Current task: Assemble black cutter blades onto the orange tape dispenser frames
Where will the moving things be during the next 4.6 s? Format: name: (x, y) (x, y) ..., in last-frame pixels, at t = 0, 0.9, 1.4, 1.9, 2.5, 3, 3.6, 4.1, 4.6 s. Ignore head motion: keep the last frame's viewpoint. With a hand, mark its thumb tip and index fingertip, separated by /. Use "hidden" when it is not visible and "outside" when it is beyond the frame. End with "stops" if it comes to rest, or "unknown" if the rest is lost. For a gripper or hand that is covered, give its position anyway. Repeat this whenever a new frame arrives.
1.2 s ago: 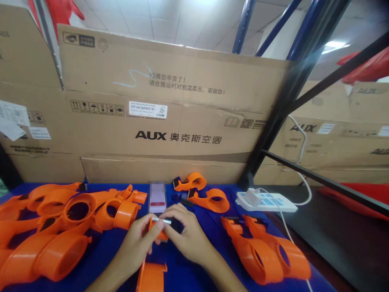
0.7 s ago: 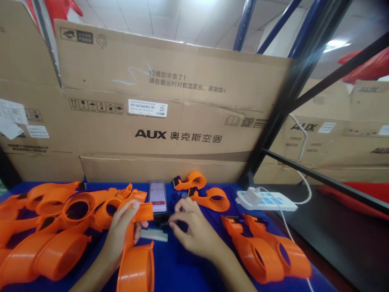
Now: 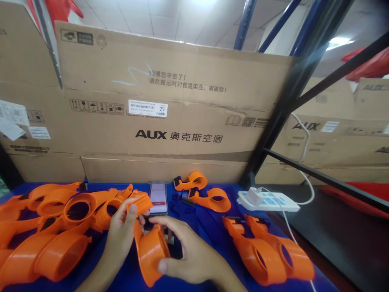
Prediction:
orange tape dispenser frame: (150, 246) (164, 225) (137, 212) (128, 208) (131, 203) (133, 199) stops
orange tape dispenser frame: (82, 211) (82, 211) (76, 211) (100, 206) (144, 197) (161, 241) (154, 242) (150, 248) hidden
black blade cover: hidden hidden hidden hidden (159, 168) (166, 197) (158, 198) (156, 202) hidden
blue plastic guard plate: hidden hidden hidden hidden (145, 181) (164, 219) (159, 218) (164, 226) (205, 217)
left hand: (137, 201)/(143, 205) (132, 209)/(119, 192) (79, 193)/(86, 183) unknown
right hand: (157, 269)/(153, 218) (172, 205)/(166, 213) (139, 196)/(138, 204) (131, 200)/(129, 199) (163, 184)/(159, 181) (164, 207)/(161, 203) (165, 209)/(163, 220) (164, 213)/(161, 219) (211, 201)/(205, 192)

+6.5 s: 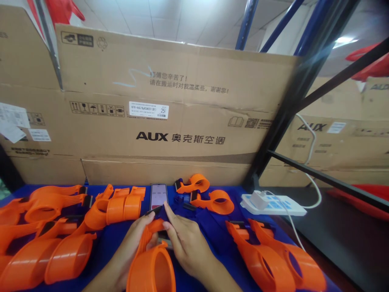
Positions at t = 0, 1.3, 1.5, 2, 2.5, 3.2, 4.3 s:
orange tape dispenser frame: (151, 264) (154, 264) (155, 262) (149, 264) (136, 260) (146, 263) (147, 265)
silver metal blade: hidden (156, 211) (155, 210) (155, 210) (143, 201) (172, 210) (153, 246)
black blade cover: hidden (156, 216) (155, 215) (160, 216) (150, 227) hidden hidden
small blue plastic clip: (164, 214) (187, 199) hidden hidden hidden hidden hidden
right hand: (168, 224)/(164, 198) (191, 197)/(186, 200) (170, 219)/(165, 206) (170, 219)/(166, 213) (157, 230)/(155, 224) (176, 208)/(175, 212) (161, 235)/(160, 236)

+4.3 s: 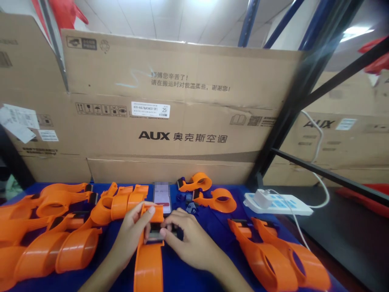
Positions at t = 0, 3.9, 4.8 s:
orange tape dispenser frame: (149, 258) (79, 221) (79, 221)
orange tape dispenser frame: (41, 254) (41, 254) (143, 277)
black blade cover: hidden (136, 260) (152, 234)
right hand: (163, 231)/(162, 232) (134, 225)/(134, 227) (156, 238)/(158, 239)

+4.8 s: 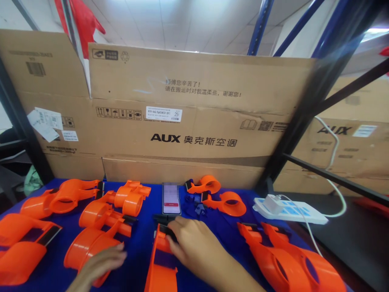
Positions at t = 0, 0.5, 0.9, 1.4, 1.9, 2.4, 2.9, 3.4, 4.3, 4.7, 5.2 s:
orange tape dispenser frame: (160, 269) (176, 251) (173, 248) (170, 250) (159, 252) (162, 256) (160, 257) (159, 259) (160, 257) stops
silver metal blade: hidden (170, 200) (171, 203) (168, 203) (156, 201) (161, 204) (162, 206) stops
black blade cover: (167, 231) (170, 206) (171, 208) (169, 208) (156, 207) (162, 209) (163, 211) stops
blue plastic guard plate: (164, 258) (175, 226) (175, 228) (176, 228) (206, 222) (205, 233) (196, 240) (200, 238) (203, 245) (203, 248) (205, 243)
small blue plastic clip: hidden hidden hidden hidden (165, 209) (171, 212) (172, 215) stops
right hand: (171, 235)/(171, 236) (180, 213)/(179, 201) (179, 218)/(181, 233) (181, 217)/(180, 234) (209, 203)/(205, 200) (216, 212)/(211, 210) (199, 238)/(195, 222) (214, 233)/(207, 239) (198, 264)/(201, 244) (197, 270)/(203, 250) (202, 260)/(203, 241)

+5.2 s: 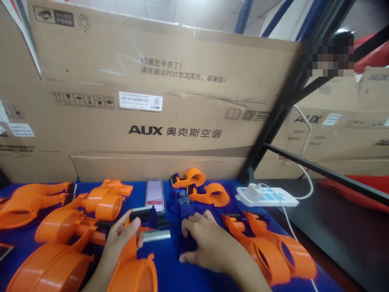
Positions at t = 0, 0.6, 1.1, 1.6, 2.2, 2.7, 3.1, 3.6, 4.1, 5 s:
orange tape dispenser frame: (132, 270) (132, 271) (133, 272) (133, 271) (133, 272) (143, 270) (148, 270) (145, 272) stops
silver metal blade: (142, 208) (143, 210) (143, 210) (142, 209) (143, 210) (148, 212) (148, 215) stops
black blade cover: (142, 214) (143, 215) (143, 216) (142, 215) (143, 216) (148, 218) (148, 220) (146, 220) (144, 220) (148, 223)
blue plastic guard plate: (187, 242) (191, 228) (190, 219) (187, 213) (187, 218) (189, 216) (191, 214) (191, 214) (191, 214) hidden
small blue plastic clip: (153, 217) (154, 219) (154, 219) (154, 219) (154, 219) (162, 220) (159, 225) (157, 224) (156, 224) (177, 219)
left hand: (140, 215)/(141, 222) (142, 216)/(142, 223) (142, 216)/(140, 224) (141, 216)/(140, 224) (142, 216)/(142, 222) (149, 219)/(150, 220) (153, 221)/(152, 223) (150, 217)/(152, 225) (148, 216)/(151, 228) (152, 218)/(152, 225)
right hand: (184, 260)/(186, 239) (194, 219)/(187, 203) (183, 222)/(195, 198) (189, 212)/(192, 190) (184, 223)/(189, 203) (169, 223)/(165, 207) (162, 233)/(158, 206) (160, 235)/(157, 207) (163, 236)/(158, 206) (178, 216)/(177, 221)

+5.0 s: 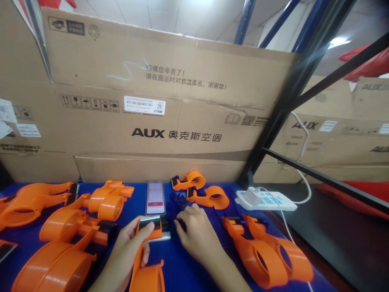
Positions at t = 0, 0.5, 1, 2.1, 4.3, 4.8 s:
orange tape dispenser frame: (146, 273) (148, 275) (149, 273) (148, 278) (125, 281) (95, 276)
silver metal blade: (150, 217) (152, 220) (150, 219) (156, 223) hidden (149, 241)
black blade cover: (150, 224) (152, 226) (160, 227) hidden hidden hidden
small blue plastic clip: (178, 221) (178, 209) hidden hidden hidden hidden
right hand: (179, 218)/(178, 223) (181, 213)/(175, 207) (165, 229)/(158, 222) (164, 224)/(159, 218) (130, 256)/(126, 258) (97, 255)/(101, 240)

